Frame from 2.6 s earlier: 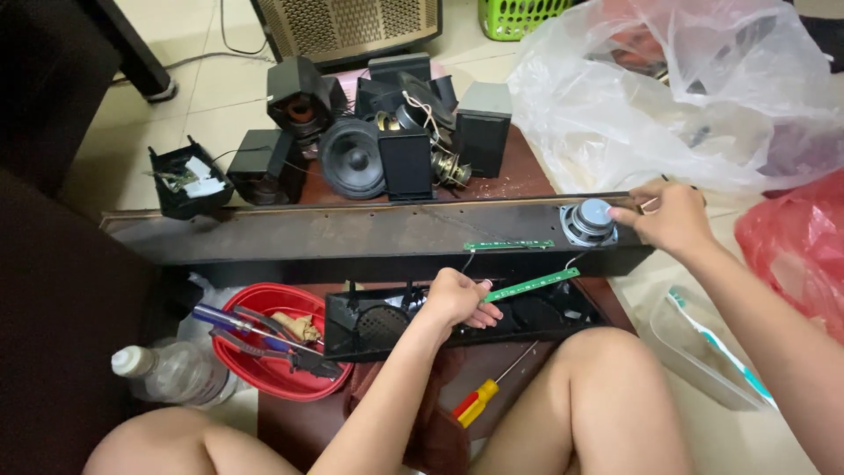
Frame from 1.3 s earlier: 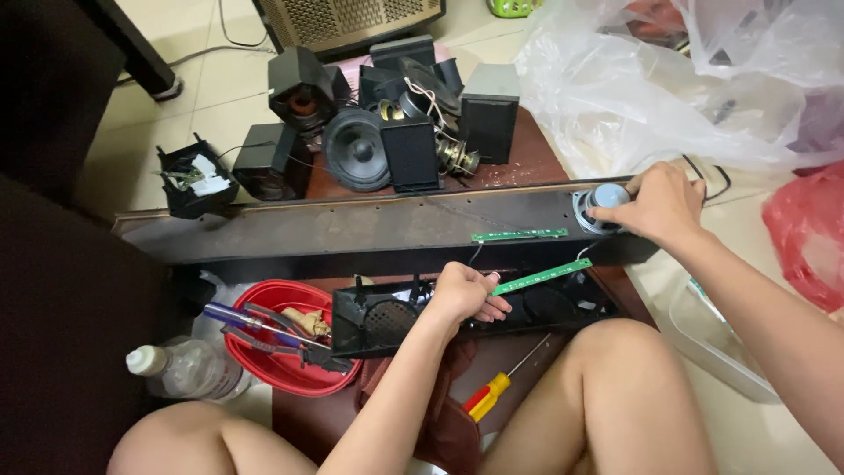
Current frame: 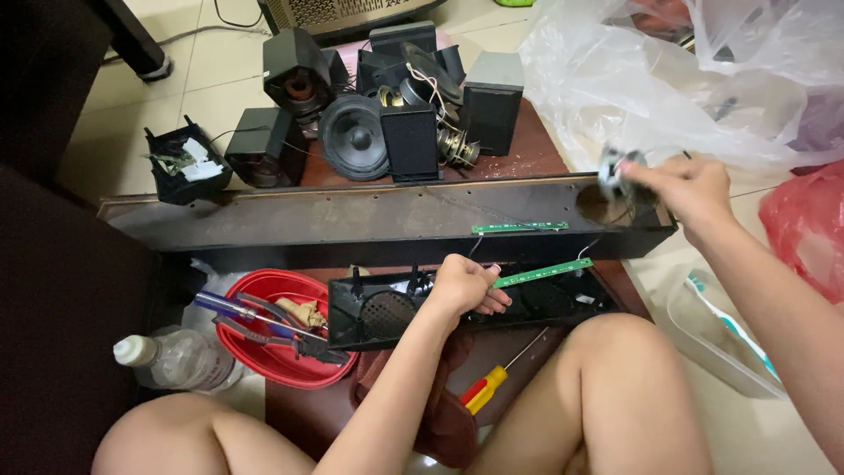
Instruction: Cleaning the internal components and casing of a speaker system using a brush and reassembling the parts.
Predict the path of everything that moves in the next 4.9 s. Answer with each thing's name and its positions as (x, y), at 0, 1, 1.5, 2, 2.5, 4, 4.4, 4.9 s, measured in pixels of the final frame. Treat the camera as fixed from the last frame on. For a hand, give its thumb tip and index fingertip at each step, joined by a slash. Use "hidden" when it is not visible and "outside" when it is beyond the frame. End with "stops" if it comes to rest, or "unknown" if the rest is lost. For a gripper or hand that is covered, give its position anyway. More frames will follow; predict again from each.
small silver-framed speaker driver: (620, 182) (623, 172) (612, 201) (616, 198) (616, 203) (606, 201) stops
green circuit board strip: (542, 273) (543, 271) (542, 271) (548, 273) (533, 275) (529, 275) stops
right hand: (629, 169)/(649, 190) (640, 156)/(618, 192) (634, 187)/(648, 206) (644, 184)/(651, 200) (640, 190)/(653, 213) (597, 204)/(624, 187) (578, 204)/(644, 181) (576, 209)/(644, 178)

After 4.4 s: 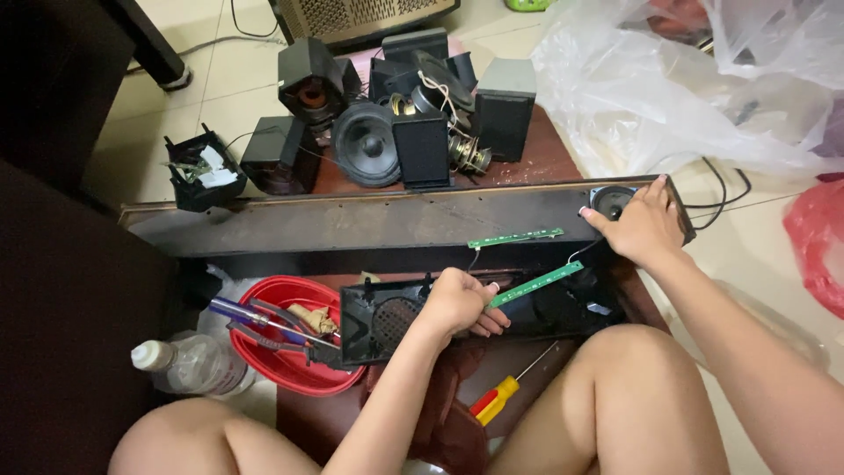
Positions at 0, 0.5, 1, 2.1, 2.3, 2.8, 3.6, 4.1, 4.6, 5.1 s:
small silver-framed speaker driver: (615, 203) (613, 206) (614, 211) (617, 212) (619, 211) (653, 161) (706, 162) (677, 154) (626, 177) (615, 181)
green circuit board strip: (534, 284) (532, 284) (530, 284) (536, 283) (537, 281) (522, 277) (508, 260) (515, 276) (494, 273) (494, 273)
second green circuit board strip: (516, 237) (516, 237) (516, 237) (516, 237) (516, 237) (498, 238) (475, 230) (487, 224) stops
left hand: (491, 284)/(496, 311) (488, 284)/(494, 312) (486, 285)/(492, 309) (489, 284)/(495, 306) (491, 280)/(498, 304) (478, 276)/(484, 297) (462, 257)/(470, 277) (466, 278)/(466, 313) (614, 191)/(595, 134) (614, 204)/(591, 158)
right hand: (587, 212)/(654, 188) (585, 217)/(654, 186) (590, 208)/(655, 190) (634, 204)/(664, 214) (641, 207)/(670, 207) (677, 173)/(672, 167) (729, 173)/(729, 171) (659, 174)/(648, 165) (616, 193)/(618, 179) (681, 134)/(662, 156)

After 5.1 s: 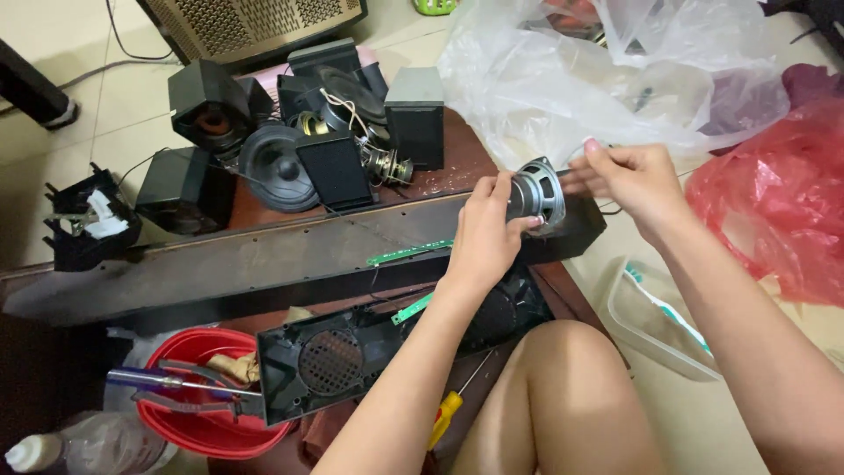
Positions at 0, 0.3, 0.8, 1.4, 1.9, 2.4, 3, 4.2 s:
small silver-framed speaker driver: (534, 195) (554, 189) (550, 209) (538, 212) (581, 142) (577, 155) (556, 187) (537, 209)
green circuit board strip: (415, 307) (415, 307) (415, 307) (415, 307) (415, 307) (415, 307) (415, 307) (461, 297)
left hand: (535, 220)/(507, 173) (540, 214)/(526, 171) (546, 210)/(528, 186) (495, 254)/(488, 256) (510, 247)/(505, 240) (556, 214)/(551, 216) (556, 231)/(536, 236) (448, 309)/(447, 301)
right hand: (592, 141)/(577, 164) (552, 188)/(577, 180) (613, 201)/(619, 198) (528, 216)/(559, 193) (572, 148)/(611, 140) (569, 167)/(603, 152) (546, 201)/(577, 177) (556, 227)/(540, 197)

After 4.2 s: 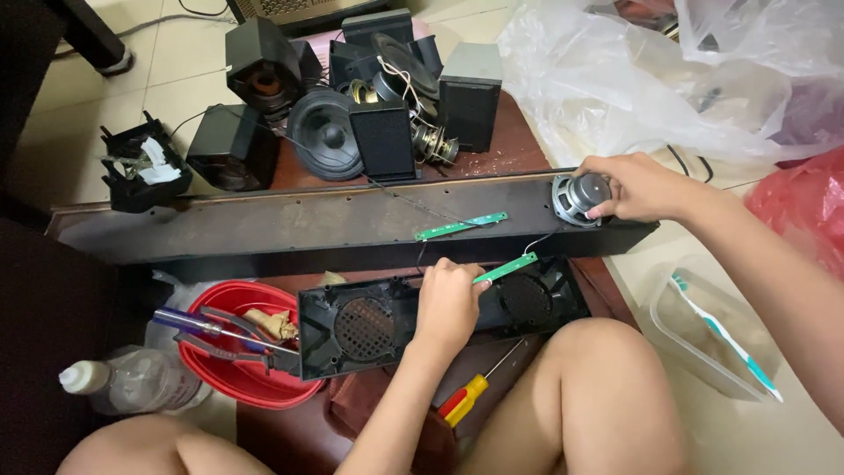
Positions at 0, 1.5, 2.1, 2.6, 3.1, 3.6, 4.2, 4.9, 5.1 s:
green circuit board strip: (502, 269) (482, 240) (487, 270) (553, 280) (498, 247) (488, 262) (475, 239) (482, 248) (483, 249)
second green circuit board strip: (462, 226) (448, 223) (451, 228) (484, 226) (460, 212) (453, 229) (438, 225) (452, 230) (452, 230)
left hand: (481, 285)/(480, 277) (458, 250)/(457, 247) (465, 277)/(467, 273) (524, 291)/(517, 306) (474, 255)/(473, 256) (463, 269)/(468, 254) (448, 250)/(447, 256) (456, 259)/(452, 263) (460, 260)/(461, 252)
right hand: (599, 216)/(586, 184) (597, 215)/(576, 185) (593, 220)/(573, 189) (628, 203)/(593, 167) (598, 209)/(573, 177) (606, 214)/(578, 186) (619, 218)/(596, 191) (609, 224)/(583, 187) (599, 223)/(582, 181)

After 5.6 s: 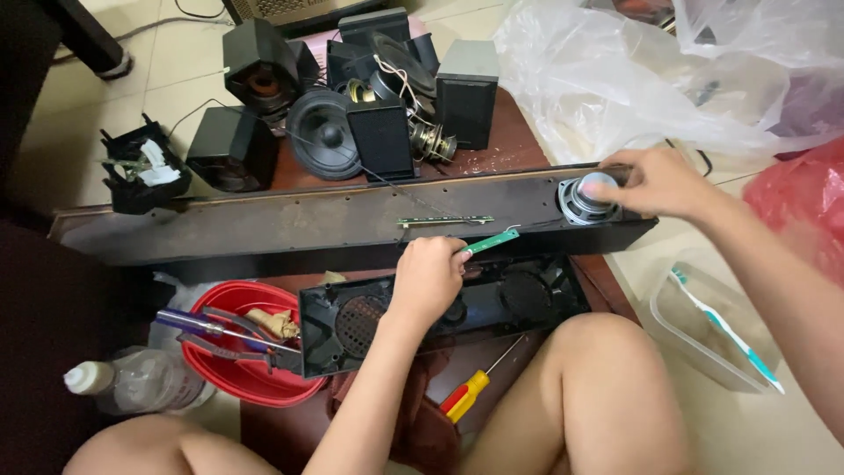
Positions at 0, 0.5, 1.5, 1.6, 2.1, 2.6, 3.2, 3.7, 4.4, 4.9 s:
green circuit board strip: (487, 243) (490, 249) (472, 271) (481, 275) (481, 275) (476, 266) (498, 219) (572, 299) (573, 299) (555, 299)
second green circuit board strip: (446, 220) (446, 220) (446, 220) (446, 220) (446, 220) (446, 220) (455, 220) (484, 281) (483, 290) (481, 277)
left hand: (462, 257)/(457, 260) (466, 258)/(461, 263) (414, 326)/(406, 286) (405, 356)/(398, 321) (327, 435)/(337, 463) (331, 424)/(339, 418) (339, 428)/(349, 423) (320, 418)/(338, 422) (440, 349)/(470, 369) (533, 308)/(524, 307)
right hand: (591, 192)/(607, 179) (584, 204)/(603, 184) (575, 272)/(574, 235) (561, 285)/(554, 254) (509, 293)/(515, 289) (482, 253)/(482, 258) (516, 194)/(509, 199) (576, 279)/(558, 276) (583, 287)/(565, 274) (554, 287)/(532, 269)

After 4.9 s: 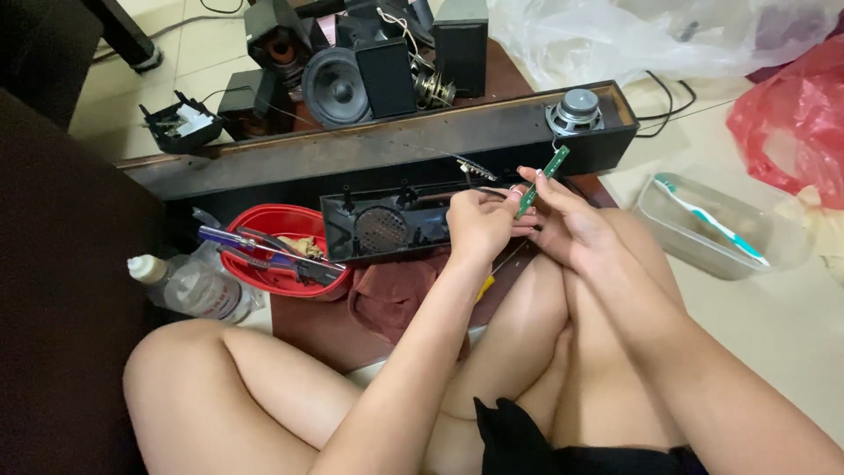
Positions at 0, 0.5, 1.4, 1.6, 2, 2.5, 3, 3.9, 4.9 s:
small silver-framed speaker driver: (575, 112) (575, 112) (575, 118) (599, 76) (595, 163) (608, 179) (622, 170) stops
green circuit board strip: (541, 181) (508, 178) (502, 174) (501, 180) (494, 171) (487, 175) (486, 185) (487, 207) (481, 189)
second green circuit board strip: (476, 169) (468, 161) (464, 158) (464, 160) (450, 163) (451, 158) (453, 164) (445, 195) (440, 186)
left hand: (522, 190)/(516, 199) (475, 185)/(475, 189) (468, 186)/(468, 188) (469, 184)/(469, 192) (457, 179)/(459, 190) (446, 186)/(450, 190) (445, 191)/(441, 198) (458, 225)/(464, 231) (442, 211)/(448, 217)
right hand: (539, 171)/(522, 168) (570, 146)/(548, 161) (566, 119)/(605, 116) (594, 66)/(629, 65) (595, 167)/(618, 149) (620, 195)/(622, 159) (560, 207)/(560, 186) (516, 218)/(518, 193) (545, 205)/(547, 191)

